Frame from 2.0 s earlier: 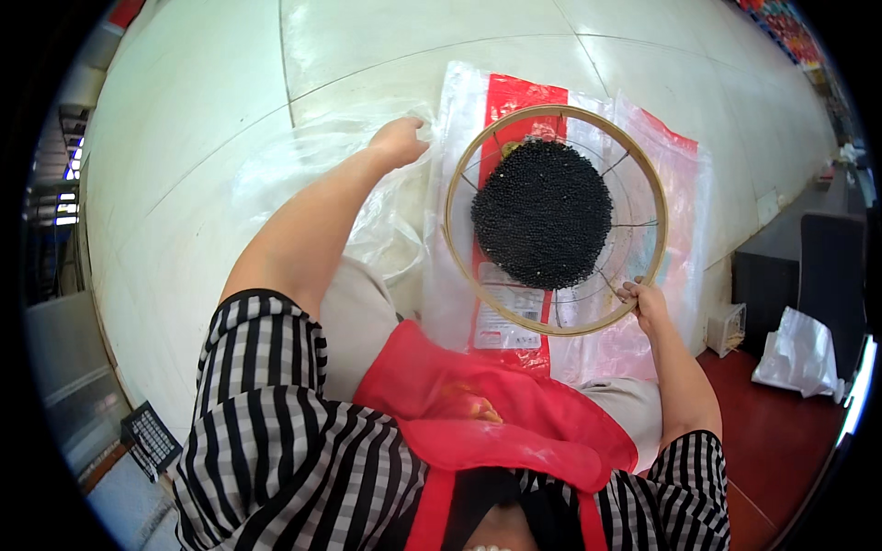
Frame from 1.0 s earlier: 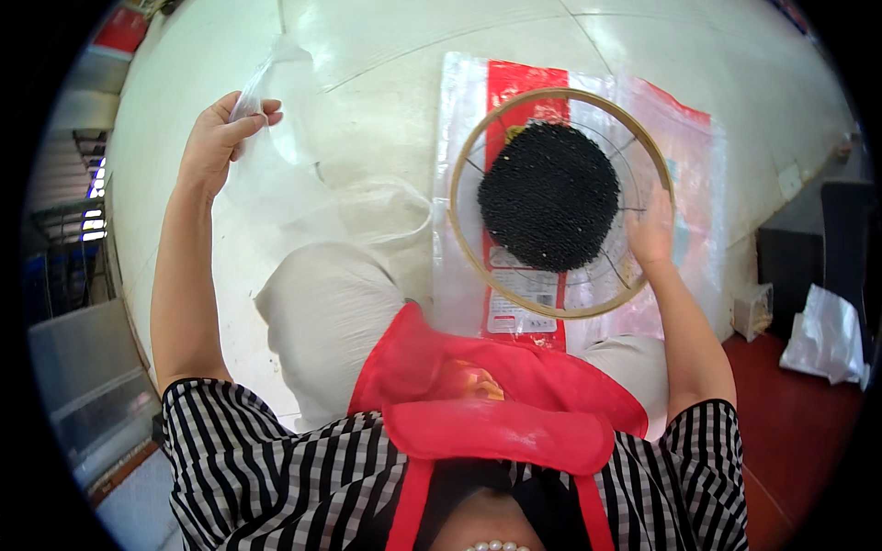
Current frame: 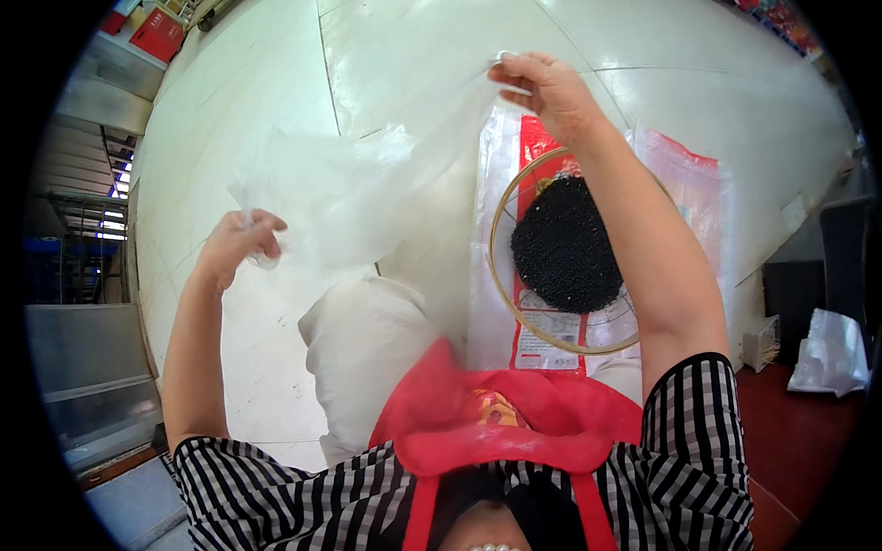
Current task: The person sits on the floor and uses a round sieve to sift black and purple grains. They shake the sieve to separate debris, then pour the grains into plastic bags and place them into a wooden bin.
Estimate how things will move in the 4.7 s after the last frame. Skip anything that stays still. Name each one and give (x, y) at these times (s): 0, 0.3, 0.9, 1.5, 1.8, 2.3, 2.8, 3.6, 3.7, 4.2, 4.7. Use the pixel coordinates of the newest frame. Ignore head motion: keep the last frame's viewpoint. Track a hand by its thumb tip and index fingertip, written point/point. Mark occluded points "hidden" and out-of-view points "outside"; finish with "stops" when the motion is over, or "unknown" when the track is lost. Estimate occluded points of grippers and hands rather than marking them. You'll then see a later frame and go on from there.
round wooden sieve with wire mesh: (586, 249) (586, 249) (586, 249) (586, 249) (581, 244) (578, 251) (575, 251) (582, 276) (579, 295) (559, 489) (538, 465)
clear plastic bag for black grains: (351, 186) (438, 118) (533, 102) (537, 66) (537, 90) (549, 105) (556, 128) (586, 133) (586, 133) (606, 213) (555, 281)
left hand: (270, 226)/(277, 224) (319, 177)/(328, 179) (405, 57)/(424, 107) (433, 94)/(460, 124) (465, 144)/(483, 164) (472, 196)/(469, 215) (469, 227)/(466, 233) (456, 182)/(454, 205) (446, 186)/(440, 209) (367, 334)/(376, 364) (398, 300)/(403, 351)
right hand: (509, 61)/(502, 60) (670, 114)/(663, 111) (694, 138)/(673, 147) (672, 90)/(640, 109) (633, 127)/(624, 145) (666, 172)/(662, 187) (669, 185)/(661, 187) (710, 206)/(699, 209) (724, 223)/(710, 226) (770, 378)/(746, 385) (707, 372)/(695, 383)

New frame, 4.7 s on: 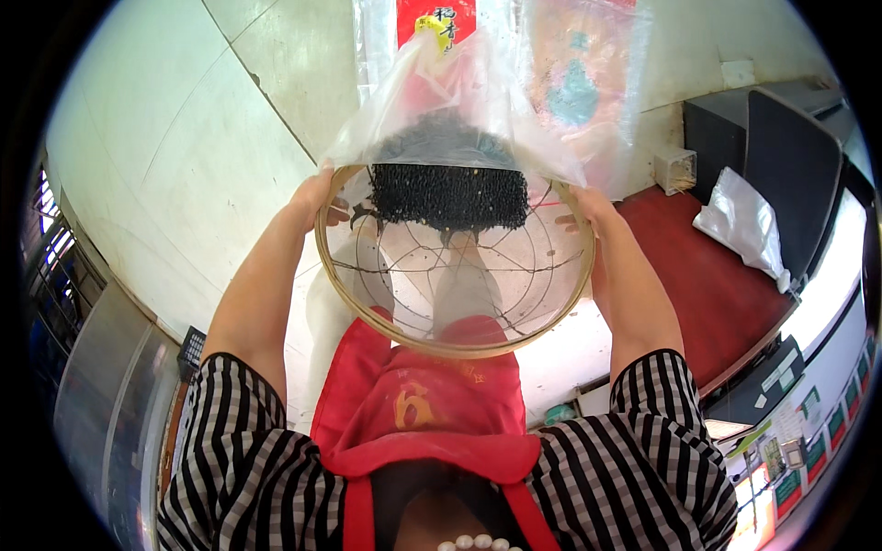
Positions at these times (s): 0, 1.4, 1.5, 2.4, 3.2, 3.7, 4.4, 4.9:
round wooden sieve with wire mesh: (455, 245) (465, 256) (470, 252) (463, 241) (448, 235) (453, 241) (523, 302) (656, 230)
left hand: (331, 161)/(343, 187) (347, 158)/(354, 194) (344, 145)/(353, 183) (355, 149)/(364, 176) (331, 171)/(335, 175) (351, 178)/(333, 153) (377, 181)/(348, 162) (470, 146)/(467, 153)
right hand: (570, 187)/(567, 192) (553, 183)/(560, 195) (564, 172)/(569, 183) (580, 218)/(580, 213) (562, 222)/(560, 217) (561, 213)/(563, 208) (615, 317)/(614, 304) (605, 288)/(605, 278)

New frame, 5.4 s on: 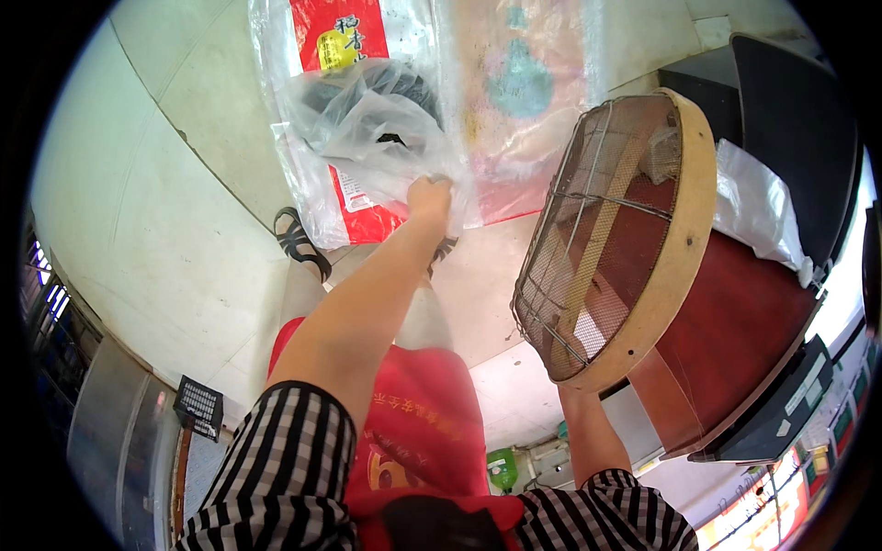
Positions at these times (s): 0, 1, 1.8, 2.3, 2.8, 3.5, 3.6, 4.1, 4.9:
round wooden sieve with wire mesh: (617, 241) (595, 197) (574, 131) (565, 142) (552, 186) (554, 93) stops
clear plastic bag for black grains: (375, 127) (235, 150) (71, 266) (76, 251) (51, 254) (43, 315) (45, 317) hidden hidden
left hand: (454, 181)/(444, 182) (110, 265)/(127, 271) (41, 312)/(46, 315) unknown
right hand: (564, 324)/(566, 311) (578, 363)/(577, 343) (563, 343)/(564, 324) (566, 337)/(572, 326) (578, 336)/(578, 328) (564, 234)/(555, 230) (555, 236)/(546, 232) (390, 323)/(426, 265) unknown

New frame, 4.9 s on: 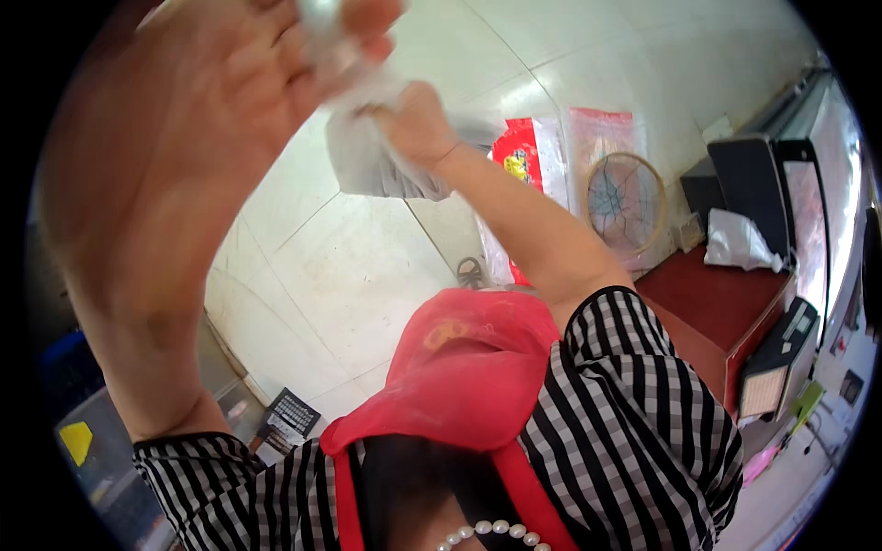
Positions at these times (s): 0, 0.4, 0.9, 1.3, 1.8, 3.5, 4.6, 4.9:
clear plastic bag for black grains: (386, 145) (356, 46) outside outside hidden hidden hidden hidden
left hand: (172, 15)/outside (127, 42)/outside (259, 190)/(264, 195) (268, 222)/(273, 226) outside outside outside outside
right hand: (369, 115)/(371, 92) outside unknown

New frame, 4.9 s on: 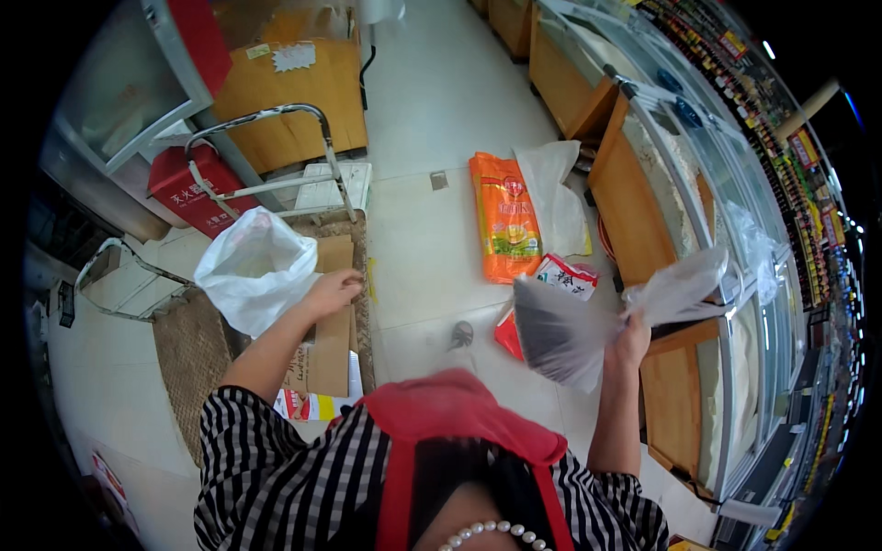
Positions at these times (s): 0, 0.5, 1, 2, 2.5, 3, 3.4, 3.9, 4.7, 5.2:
clear plastic bag for black grains: (568, 331) (547, 157) (514, 68) outside outside outside outside outside outside outside
frosted hinged bin lid: hidden hidden outside outside outside outside outside (321, 0) outside outside
left hand: (359, 289)/(357, 282) (316, 365)/(322, 375) (386, 69)/(384, 74) (390, 77)/(389, 82) (378, 23)/(366, 26) (357, 18)/(342, 12) (353, 21)/(338, 15) (341, 17)/(332, 11) outside outside
right hand: (634, 306)/(632, 299) (585, 127)/(584, 125) (544, 42)/(542, 42) outside outside outside outside outside outside outside

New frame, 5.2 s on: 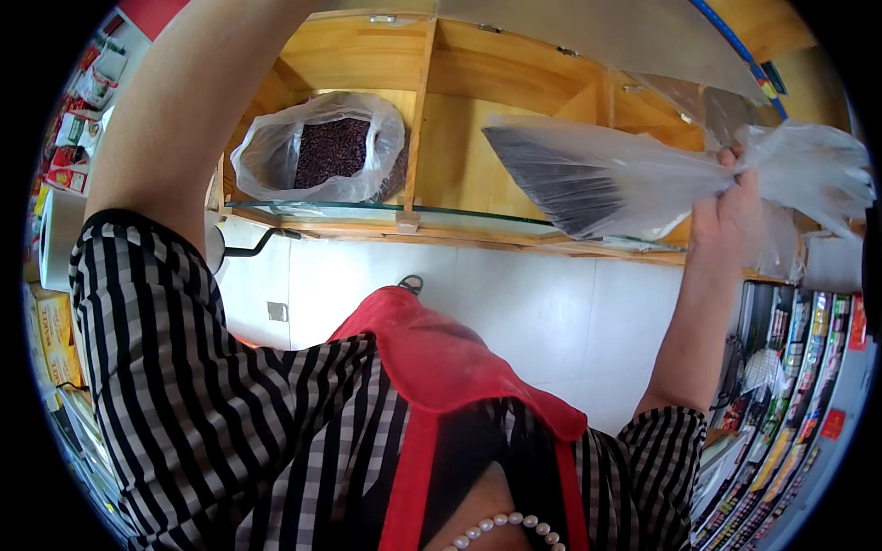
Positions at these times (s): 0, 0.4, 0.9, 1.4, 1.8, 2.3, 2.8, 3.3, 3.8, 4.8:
clear plastic bag for black grains: (593, 176) (516, 150) (496, 179) (509, 175) (509, 175) (509, 175) (509, 175) hidden hidden hidden
frosted hinged bin lid: (593, 30) (603, 23) (610, 33) (555, 109) (514, 126) (506, 112) stops
clear plastic bag of purple grains: (324, 152) (324, 152) (324, 152) (324, 152) (324, 152) (320, 148) (273, 141) (213, 106) (170, 124) (185, 514)
left hand: outside outside outside (457, 111)/(472, 92) (429, 226)/(449, 198) (260, 166)/(250, 156) (302, 206)/(274, 168) (258, 194)/(263, 195) unknown
right hand: (741, 150)/(733, 143) (587, 95)/(585, 92) (540, 155)/(548, 152) (578, 211)/(586, 198) (514, 293)/(509, 283) (345, 153)/(356, 143) (290, 75)/(279, 97) outside unknown

